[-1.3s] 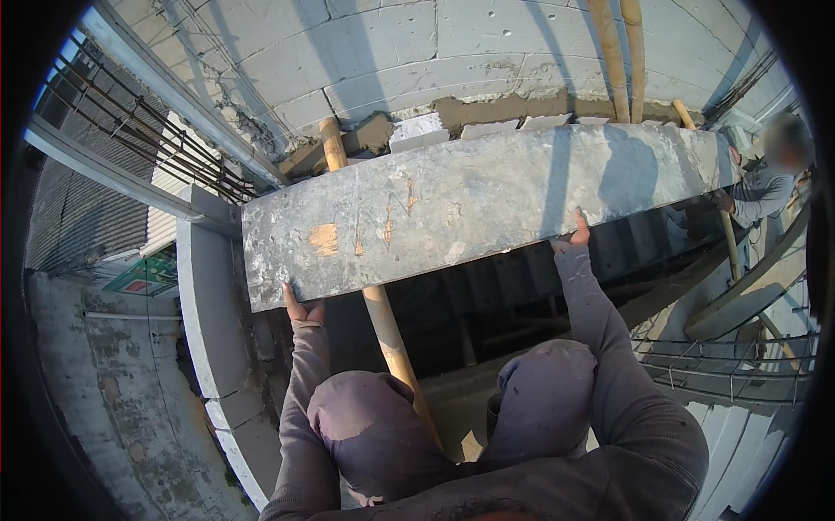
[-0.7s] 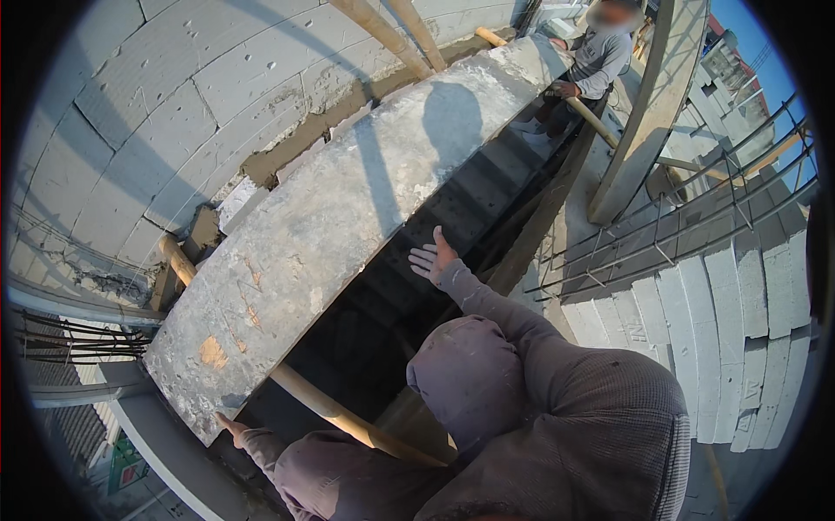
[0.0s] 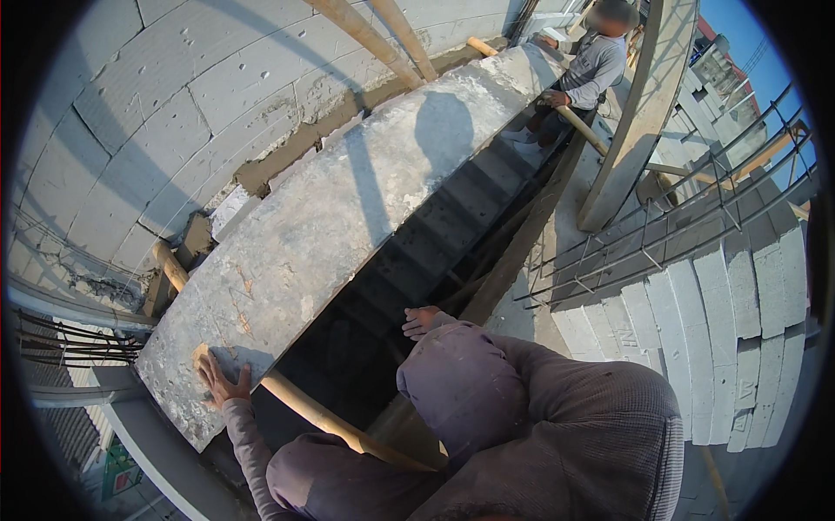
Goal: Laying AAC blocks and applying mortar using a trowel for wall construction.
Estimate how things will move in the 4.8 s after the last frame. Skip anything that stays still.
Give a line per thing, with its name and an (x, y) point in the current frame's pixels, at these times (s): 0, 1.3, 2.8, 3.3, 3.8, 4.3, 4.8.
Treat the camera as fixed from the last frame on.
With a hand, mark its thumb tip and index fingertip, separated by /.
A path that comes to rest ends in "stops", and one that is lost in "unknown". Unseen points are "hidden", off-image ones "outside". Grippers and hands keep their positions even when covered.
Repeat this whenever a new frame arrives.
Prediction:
long grey cement-stained board: (342, 212) (338, 209) (350, 246) (319, 270) (310, 283) (344, 251) (344, 251)
left hand: (247, 373)/(209, 353) (205, 411)/(213, 398) (226, 439)/(235, 424) (228, 434)/(238, 413) (265, 429)/(275, 411) (278, 355)/(293, 341) (248, 382)/(260, 370)
right hand: (405, 309)/(407, 319) (418, 310)/(418, 318) (409, 236)/(400, 249) (417, 235)/(410, 247) (432, 261)/(423, 282) (407, 317)/(406, 330) (407, 317)/(406, 329)

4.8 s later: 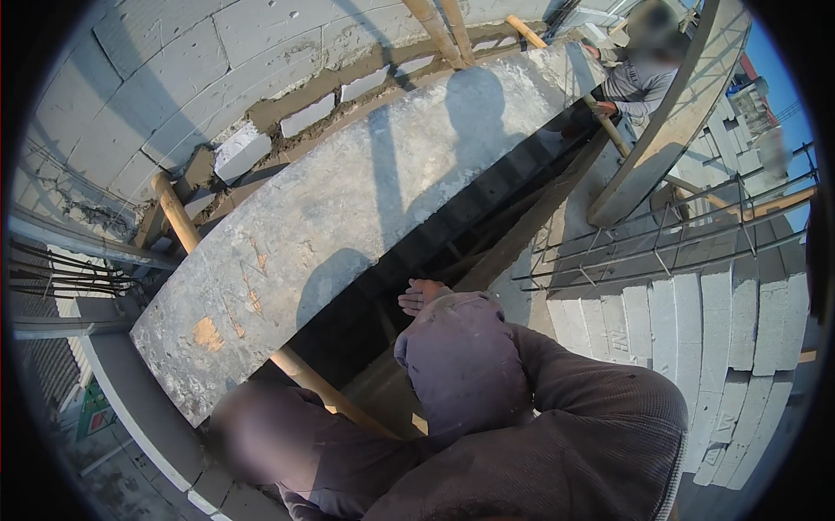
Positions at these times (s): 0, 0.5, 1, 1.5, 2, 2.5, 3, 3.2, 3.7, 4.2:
long grey cement-stained board: (360, 199) (316, 227) (332, 213) (374, 193) stops
left hand: (238, 321)/(252, 310) (215, 375)/(224, 366) (214, 375)/(223, 362) (211, 375)/(220, 363) (215, 363)/(219, 360) (218, 363)/(214, 371) (206, 368)/(194, 385) (201, 370)/(185, 389) (209, 341)/(169, 338) (251, 342)/(213, 295)

